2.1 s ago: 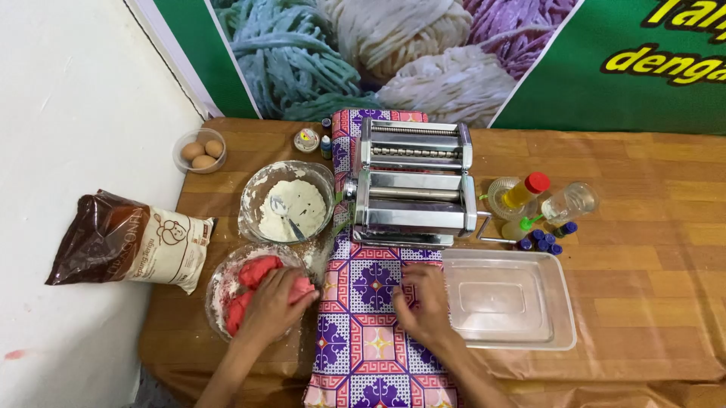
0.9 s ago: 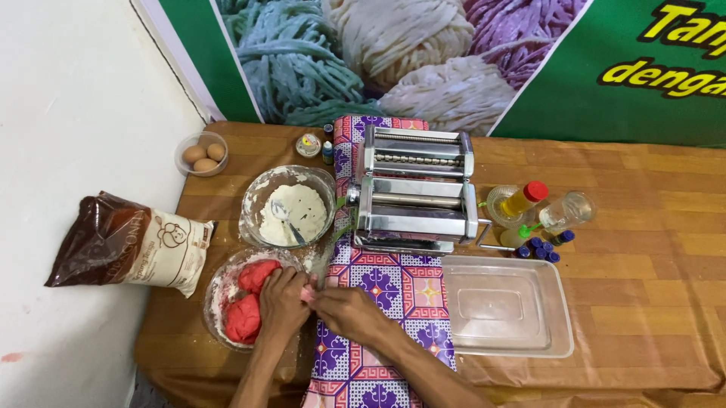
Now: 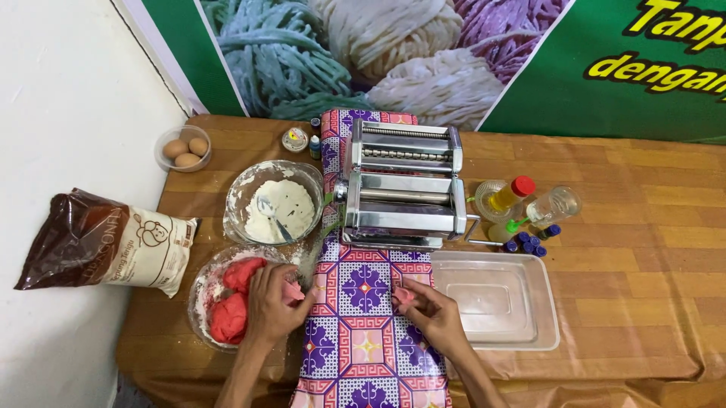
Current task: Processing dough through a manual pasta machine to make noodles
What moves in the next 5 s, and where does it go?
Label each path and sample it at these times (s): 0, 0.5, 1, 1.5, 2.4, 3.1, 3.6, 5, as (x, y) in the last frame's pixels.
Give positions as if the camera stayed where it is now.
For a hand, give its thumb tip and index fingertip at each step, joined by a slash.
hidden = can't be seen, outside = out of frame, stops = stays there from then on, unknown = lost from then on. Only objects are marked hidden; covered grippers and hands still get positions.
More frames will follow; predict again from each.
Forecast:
small pink dough piece: (403, 296) (390, 284) (383, 270) (390, 273) (392, 277) stops
left hand: (316, 291)/(295, 268) (389, 291)/(387, 279) (379, 272)/(376, 247) (384, 274)/(386, 274) (385, 276)/(386, 278) (384, 273)/(387, 276) (389, 277)/(393, 276) (388, 279)/(392, 276)
right hand: (400, 310)/(402, 281) (394, 281)/(387, 281) (386, 278)/(388, 268) (387, 278)/(393, 260) (394, 276)/(389, 271) (380, 282)/(388, 271) (405, 276)/(389, 267) (388, 286)/(390, 262)

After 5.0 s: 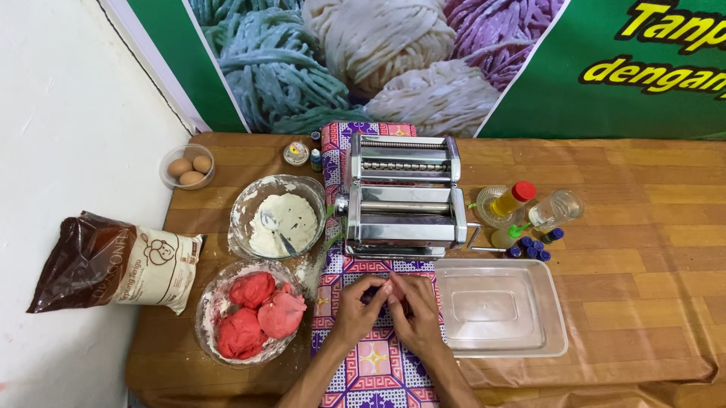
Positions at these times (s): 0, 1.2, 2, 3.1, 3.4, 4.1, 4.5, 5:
small pink dough piece: (395, 288) (398, 285) (398, 284) (398, 286) (409, 278) (409, 202) (411, 210) (415, 214)
pasta machine crank handle: (473, 247) (473, 247) (473, 247) (473, 247) (473, 247) (475, 247) (476, 246) (513, 227)
left hand: (391, 289)/(395, 285) (390, 288)/(401, 284) (392, 293)/(394, 277) (396, 295)/(396, 280) (399, 310)/(396, 288) (402, 205)/(405, 199) (402, 212)/(402, 206) (409, 212)/(405, 213)
right hand: (391, 295)/(392, 271) (395, 292)/(394, 277) (399, 285)/(393, 280) (397, 288)/(393, 283) (415, 283)/(413, 277) (445, 207)/(446, 184) (470, 282)/(478, 265) (557, 231)/(556, 230)

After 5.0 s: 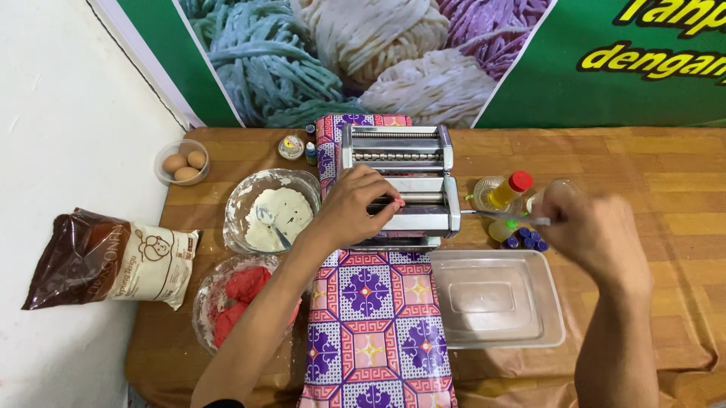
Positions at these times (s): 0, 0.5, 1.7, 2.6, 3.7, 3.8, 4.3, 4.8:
small pink dough piece: (399, 203) (396, 193) (396, 193) (396, 193) (397, 179) (398, 182) (397, 181) (396, 175)
pasta machine crank handle: (508, 216) (480, 180) (507, 185) (476, 234) (480, 176) (481, 175) (483, 156) (483, 156)
left hand: (401, 203)/(397, 203) (403, 233)/(396, 205) (403, 238)/(386, 173) (400, 233)/(388, 167) (392, 194)/(393, 165) (391, 194)/(396, 170) (399, 175)/(401, 164) (394, 172)/(400, 155)
right hand: (552, 220)/(551, 219) (476, 149)/(488, 145) (540, 169)/(532, 168) (460, 268)/(472, 270) (479, 152)/(488, 149) (483, 158)/(486, 140) (404, 192)/(398, 162) (406, 177)/(403, 168)

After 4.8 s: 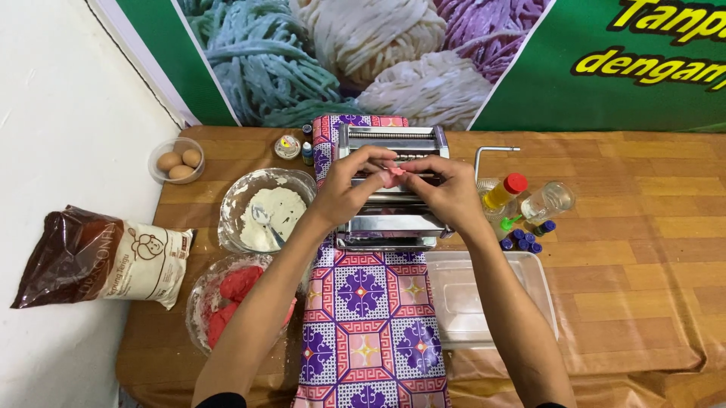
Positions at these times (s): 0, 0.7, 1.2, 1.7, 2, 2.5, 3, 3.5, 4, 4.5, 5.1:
small pink dough piece: (392, 176) (395, 176) (402, 175) (401, 174) (401, 180) (397, 177) (399, 182) (394, 200) stops
pasta machine crank handle: (479, 156) (479, 156) (479, 156) (479, 156) (479, 156) (479, 156) (479, 156) (479, 156) (479, 156) (469, 211) (471, 246)
left hand: (390, 173)/(396, 156) (393, 187)/(399, 164) (397, 182)/(404, 175) (399, 184)/(401, 181) (395, 181)/(402, 178) (391, 180)/(392, 177) (391, 185)/(395, 174) (385, 204)/(387, 197) (390, 210)/(386, 200) (387, 239)/(382, 201) (388, 243)/(394, 178)
right hand: (402, 178)/(399, 168) (403, 179)/(401, 169) (401, 181)/(408, 159) (398, 181)/(396, 167) (396, 187)/(398, 172) (397, 185)/(398, 173) (398, 185)/(401, 182) (399, 202)/(402, 195) (470, 193)/(454, 163) (465, 186)/(459, 197) (477, 300)/(486, 293)

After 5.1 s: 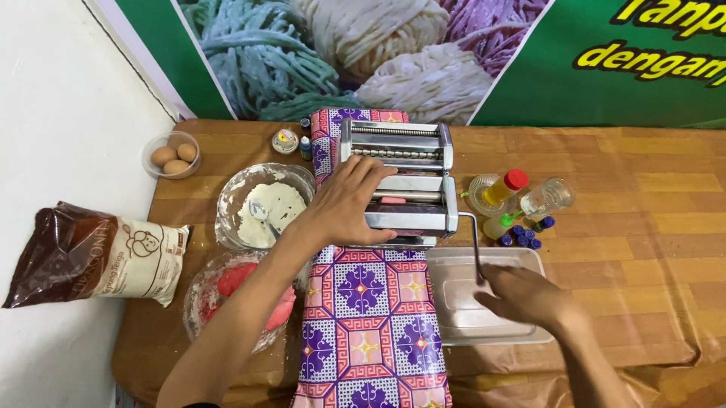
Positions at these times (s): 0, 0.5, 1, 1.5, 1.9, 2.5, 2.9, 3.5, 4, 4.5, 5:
pasta machine crank handle: (475, 244) (506, 212) (501, 184) (480, 236) (466, 219) (500, 228) (500, 174) (487, 242) (466, 206) (471, 183) (473, 238)
right hand: (478, 297)/(487, 289) (538, 221)/(557, 223) (537, 174)/(532, 173) (475, 273)/(492, 279) (439, 235)/(454, 235) (524, 250)/(538, 251) (525, 147)/(526, 150) (494, 278)/(505, 279) (460, 194)/(464, 191) (472, 164)/(476, 163) (465, 284)/(483, 286)

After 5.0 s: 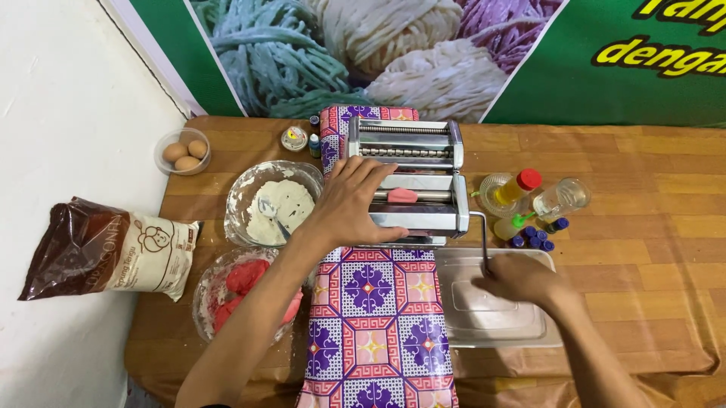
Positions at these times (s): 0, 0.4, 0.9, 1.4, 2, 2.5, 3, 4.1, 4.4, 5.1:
pasta machine crank handle: (484, 240) (519, 221) (504, 174) (493, 246) (476, 208) (485, 242) (512, 187) (477, 216) (474, 204) (507, 238)
left hand: (403, 236)/(396, 169) (405, 236)/(396, 166) (403, 235)/(395, 167) (356, 153)/(359, 132) (363, 125)/(364, 111) (363, 127)/(366, 116) (361, 126)/(362, 117) (362, 127)/(360, 117) stops
right hand: (475, 285)/(493, 288) (544, 233)/(564, 236) (531, 146)/(519, 149) (497, 282)/(515, 282) (476, 200)/(482, 197) (483, 288)/(503, 294) (543, 165)/(539, 164) (468, 237)/(479, 238) (471, 187)/(479, 188) (533, 274)/(550, 274)

